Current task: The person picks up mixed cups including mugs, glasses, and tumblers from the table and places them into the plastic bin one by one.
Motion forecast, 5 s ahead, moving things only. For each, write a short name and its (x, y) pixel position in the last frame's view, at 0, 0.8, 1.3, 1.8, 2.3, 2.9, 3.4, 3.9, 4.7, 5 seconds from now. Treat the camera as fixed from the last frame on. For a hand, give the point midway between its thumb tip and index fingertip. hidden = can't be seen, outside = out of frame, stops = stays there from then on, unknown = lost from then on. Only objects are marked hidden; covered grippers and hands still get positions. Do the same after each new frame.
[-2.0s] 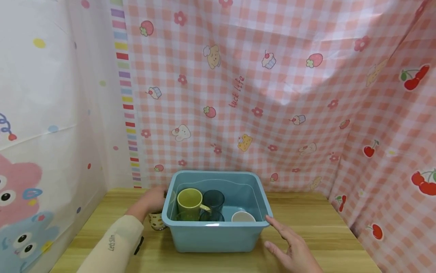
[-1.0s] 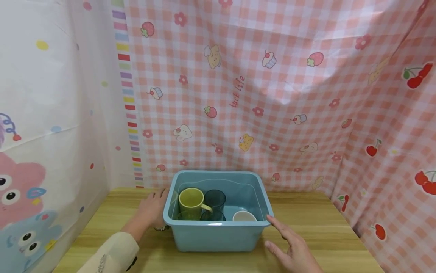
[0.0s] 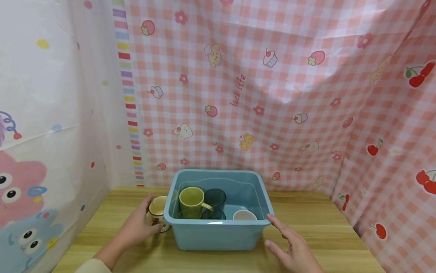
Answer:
cream patterned mug with brown handle: (160, 215) (160, 217) (159, 217) (159, 217) (159, 217) (158, 218) (157, 218) (155, 221) (143, 213) (139, 206)
left hand: (162, 207) (155, 215) (153, 219) (153, 218) (153, 217) (152, 216) (150, 215) (147, 214) (134, 209) (131, 203)

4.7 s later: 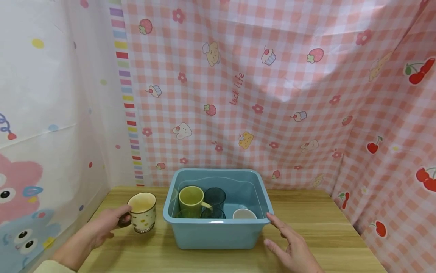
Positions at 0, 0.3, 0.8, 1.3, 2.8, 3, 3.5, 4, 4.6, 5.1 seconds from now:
cream patterned mug with brown handle: (142, 212) (139, 205) (139, 192) (148, 175) (194, 160) (201, 163) (219, 167) (230, 172) (237, 179) (239, 186)
left hand: (133, 208) (130, 203) (129, 190) (136, 175) (183, 161) (191, 162) (209, 168) (220, 173) (229, 181) (231, 187)

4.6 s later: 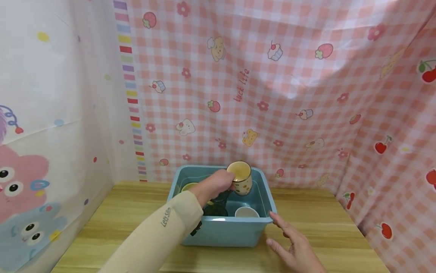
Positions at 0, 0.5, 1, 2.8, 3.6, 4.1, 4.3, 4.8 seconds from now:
cream patterned mug with brown handle: (240, 177) (242, 184) (243, 188) (244, 195) stops
left hand: (232, 179) (235, 185) (235, 188) (234, 198) (233, 202) unknown

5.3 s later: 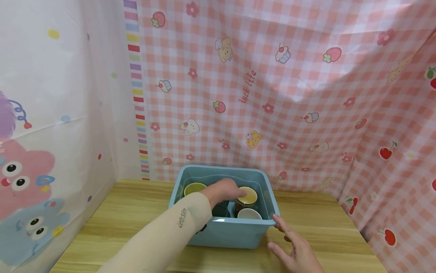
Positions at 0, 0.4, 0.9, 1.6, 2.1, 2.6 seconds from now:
left hand: (239, 192) (236, 182) (220, 178) (189, 177) (163, 179) (149, 184)

